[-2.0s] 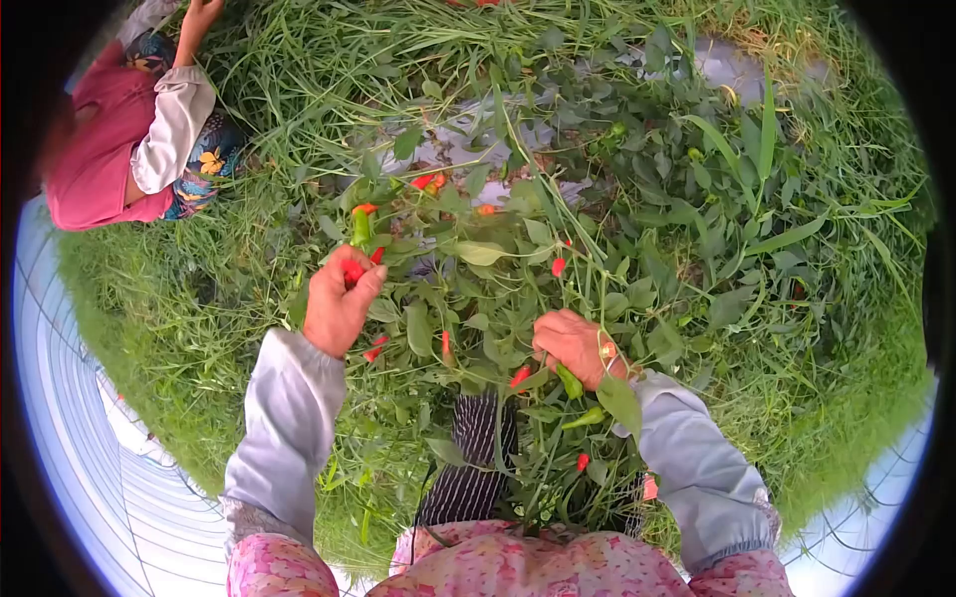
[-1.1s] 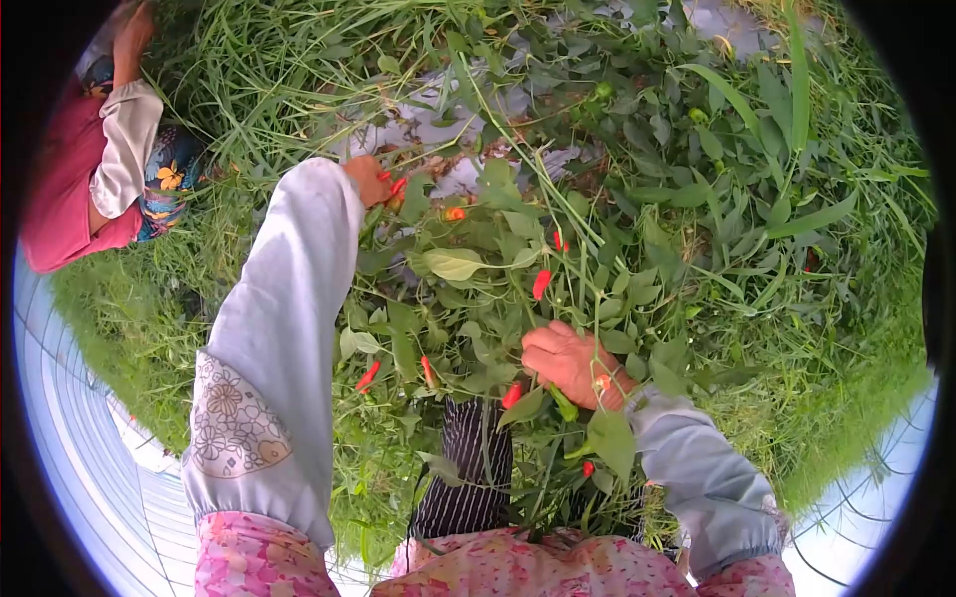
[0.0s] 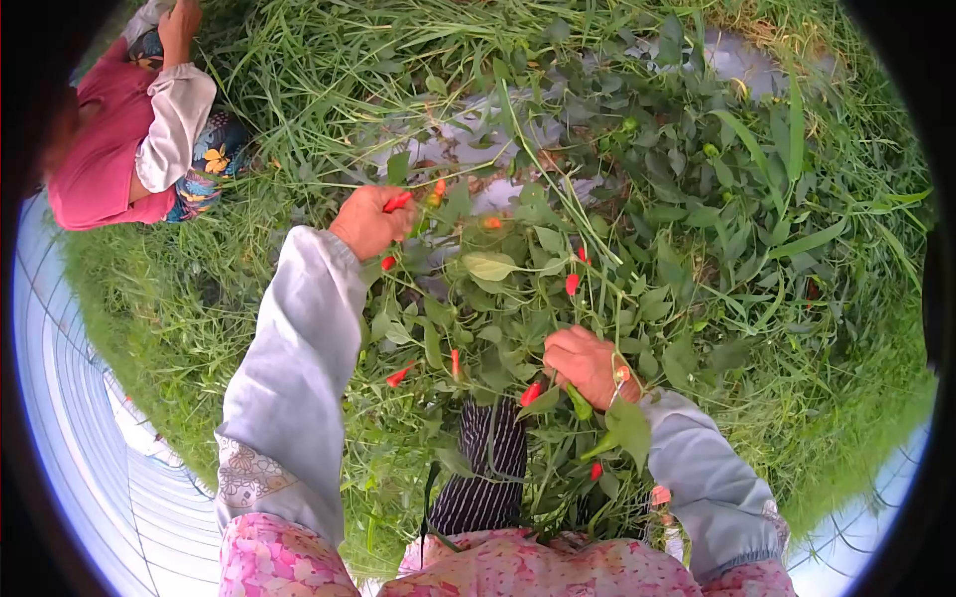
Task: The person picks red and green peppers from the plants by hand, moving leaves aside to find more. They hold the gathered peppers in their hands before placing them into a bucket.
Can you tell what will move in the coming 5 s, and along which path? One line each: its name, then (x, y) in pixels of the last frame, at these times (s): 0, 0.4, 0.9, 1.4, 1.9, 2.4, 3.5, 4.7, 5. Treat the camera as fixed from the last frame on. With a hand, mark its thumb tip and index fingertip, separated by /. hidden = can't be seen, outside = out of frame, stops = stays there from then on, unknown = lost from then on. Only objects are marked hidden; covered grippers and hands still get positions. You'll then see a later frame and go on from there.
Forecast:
bunch of red and green peppers: (397, 201) (410, 222) (424, 243) (411, 277) (363, 255) (278, 255) (325, 271) (415, 411) (435, 464)
leafy pepper plant with red peppers: (484, 316) (488, 321) (487, 320) (484, 320) (476, 319) (454, 320) (467, 318) (441, 295) (480, 323)
left hand: (405, 219)/(399, 219) (403, 253)/(406, 242) (418, 258)/(411, 243) (397, 282)/(401, 278) (380, 270)/(371, 267) (292, 229)/(290, 239) (331, 251)/(334, 252) (435, 413)/(427, 400) (455, 473)/(455, 454)
right hand: (567, 380)/(556, 365) (562, 380)/(556, 366) (560, 380)/(552, 367) (557, 381)/(550, 366) (561, 381)/(550, 367) (561, 381)/(549, 369) (554, 381)/(545, 367) (470, 348)/(440, 311) (516, 367)/(482, 337)

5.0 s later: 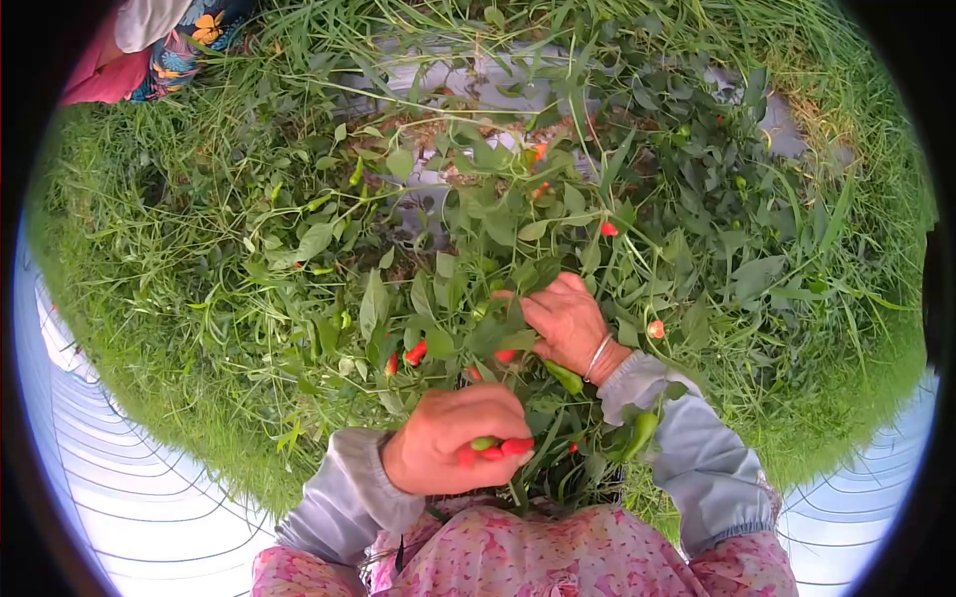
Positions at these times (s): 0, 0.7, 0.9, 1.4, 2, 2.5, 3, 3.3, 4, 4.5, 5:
bunch of red and green peppers: (494, 448) (463, 276) (466, 265) (435, 379) (470, 354) (472, 373) (414, 297) (470, 323) (455, 377) (323, 179) (358, 177)
leafy pepper plant with red peppers: (505, 284) (525, 281) (525, 281) (494, 277) (484, 277) (474, 278) (480, 269) (460, 262) (478, 272) (482, 264) (474, 255)
left hand: (515, 457)/(525, 439) (485, 289)/(490, 256) (484, 289)/(490, 266) (453, 415)/(429, 402) (490, 371)/(488, 343) (485, 408)/(481, 379) (452, 305)/(448, 289) (489, 345)/(473, 328) (461, 413)/(455, 391) (344, 176)/(344, 177) (359, 192)/(353, 190)
right hand: (532, 336)/(509, 300) (534, 340)/(506, 315) (537, 340)/(507, 319) (519, 351)/(485, 336) (498, 374)/(469, 334) (496, 362)/(482, 350) (485, 357)/(475, 302) (490, 352)/(463, 296) (506, 347)/(508, 342) (508, 353)/(512, 341) (510, 352)/(505, 337)

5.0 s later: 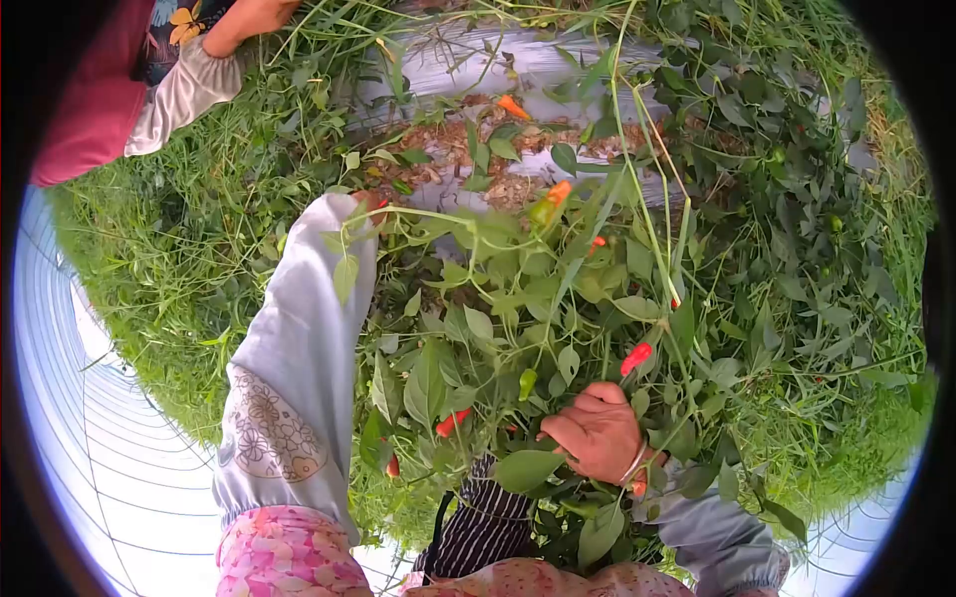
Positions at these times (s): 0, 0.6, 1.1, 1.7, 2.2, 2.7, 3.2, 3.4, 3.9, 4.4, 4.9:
bunch of red and green peppers: (379, 204) (380, 251) (274, 303) (724, 347) (710, 415) (793, 453) (706, 331) (712, 333) (710, 324) (713, 247) (762, 327)
leafy pepper plant with red peppers: (520, 321) (514, 318) (528, 336) (562, 353) (678, 330) (628, 341) (545, 324) (552, 321) (516, 308) (545, 287) (619, 282)
left hand: (381, 222)/(374, 220) (388, 244)/(387, 244) (292, 291)/(293, 282) (731, 384)/(743, 349) (716, 442)/(724, 416) (792, 471)/(806, 448) (708, 351)/(707, 336) (714, 354)/(713, 335) (714, 349)/(708, 330) (743, 260)/(728, 217) (767, 351)/(773, 318)
right hand: (558, 445)/(554, 431) (556, 446)/(552, 432) (558, 448)/(564, 439) (561, 448)/(562, 441) (717, 388)/(687, 349) (662, 402)/(633, 384) (742, 511)/(737, 491) (808, 224)/(806, 192) (807, 188)/(806, 193) (789, 267)/(778, 270) (776, 348)/(769, 324)

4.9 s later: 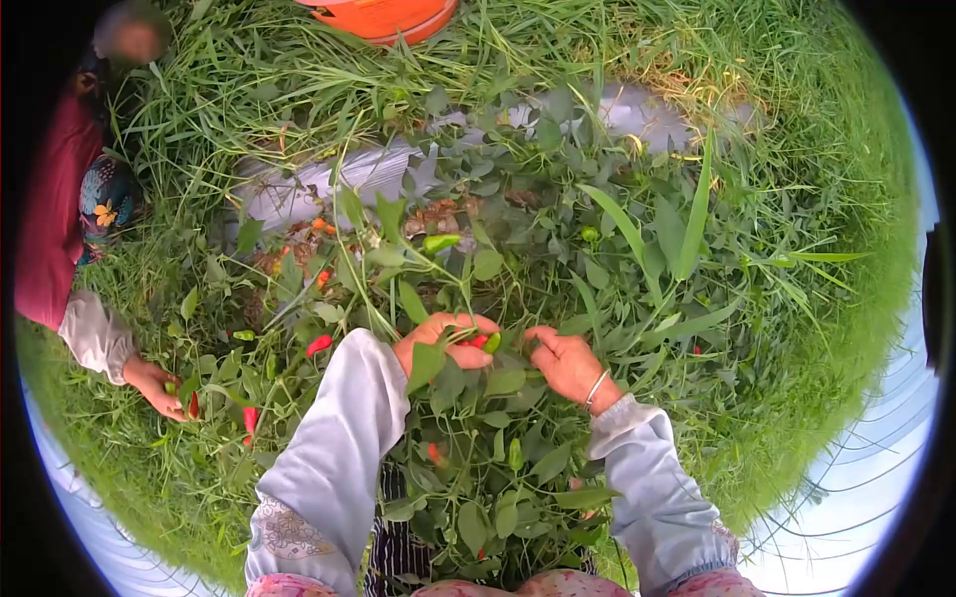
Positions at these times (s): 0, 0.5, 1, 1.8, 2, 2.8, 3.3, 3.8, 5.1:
leafy pepper plant with red peppers: (321, 343) (306, 340) (290, 309) (308, 280) (298, 278) (294, 257) (289, 258) (301, 258) (301, 266)
left hand: (486, 359)/(497, 331) (474, 374)/(491, 358) (468, 380)/(483, 356) (466, 385)/(472, 373) (470, 380)/(472, 374) (496, 405)/(504, 379) (499, 405)/(509, 378) (495, 406)/(506, 377) (493, 407)/(488, 382)
right hand: (531, 352)/(521, 335) (447, 294)/(454, 279) (418, 446)/(439, 431) (519, 378)/(502, 384) (517, 396)/(506, 407) (429, 290)/(432, 286) (444, 270)/(449, 269) (453, 269)/(458, 266) (476, 241)/(478, 241)

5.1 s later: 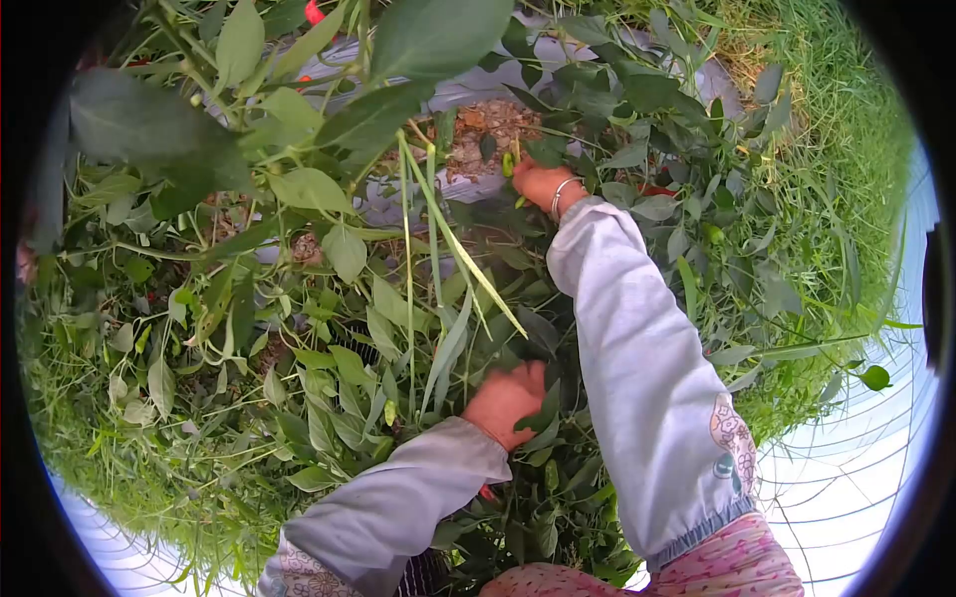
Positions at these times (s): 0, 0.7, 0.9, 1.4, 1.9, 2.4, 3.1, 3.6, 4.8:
bunch of red and green peppers: hidden hidden hidden (517, 423) (478, 381) (410, 220) (436, 230) (443, 246) hidden
bunch of green peppers: (509, 167) (480, 182) (471, 221) (592, 411) (565, 525) (590, 307) hidden hidden hidden
leafy pepper plant with red peppers: (254, 194) (245, 208) (238, 217) (257, 240) (235, 228) (202, 188) stops
left hand: (533, 414)/(530, 381) (539, 413)/(536, 384) (558, 407)/(553, 387) (498, 426)/(560, 369) (498, 379)/(511, 351) (448, 183)/(435, 179) (471, 191)/(460, 189) (474, 219)/(465, 210) (613, 265)/(611, 251)
right hand: (513, 179)/(513, 179) (478, 201)/(488, 188) (474, 248)/(469, 210) (570, 434)/(586, 403) (535, 554)/(560, 519) (589, 324)/(589, 298) (518, 233)/(517, 229) (569, 238)/(557, 248) (612, 435)/(592, 417)

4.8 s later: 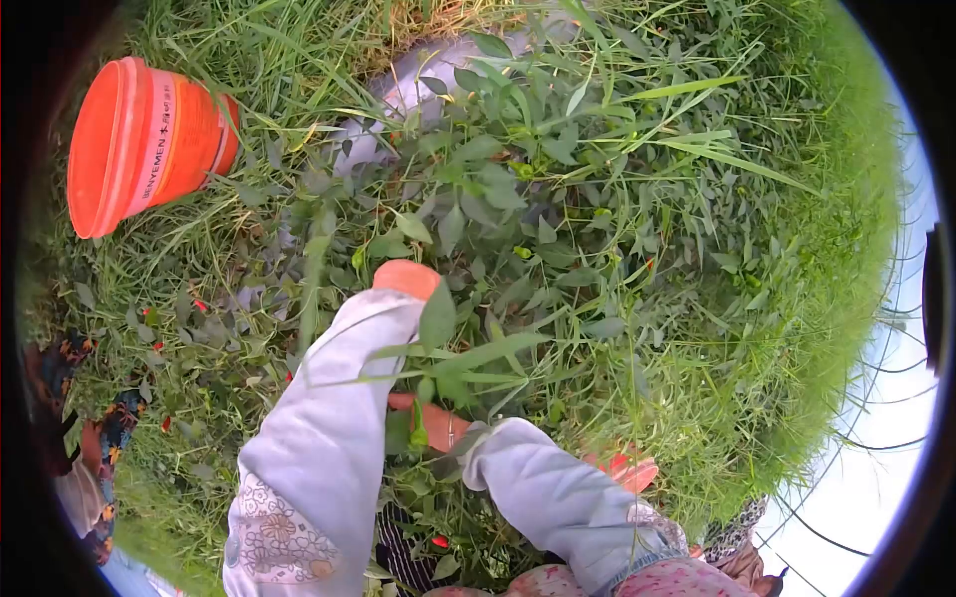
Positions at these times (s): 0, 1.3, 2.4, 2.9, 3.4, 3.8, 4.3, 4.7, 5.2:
bunch of red and green peppers: hidden hidden (490, 239) (446, 309) (412, 364) stops
bunch of green peppers: hidden hidden hidden hidden (531, 370) (562, 304) (499, 347) (550, 380) (632, 433)
left hand: (417, 293)/(413, 284) (400, 373)/(391, 368) (484, 245)/(468, 235) (447, 317)/(443, 304) (405, 364)/(411, 348) stops
right hand: (376, 421)/(365, 412) (502, 348)/(496, 338) (439, 416)/(426, 376) (438, 411)/(424, 376) (503, 389)/(496, 378) (538, 311)/(533, 312) (480, 361)/(481, 352) (548, 364)/(532, 349) (642, 432)/(620, 415)

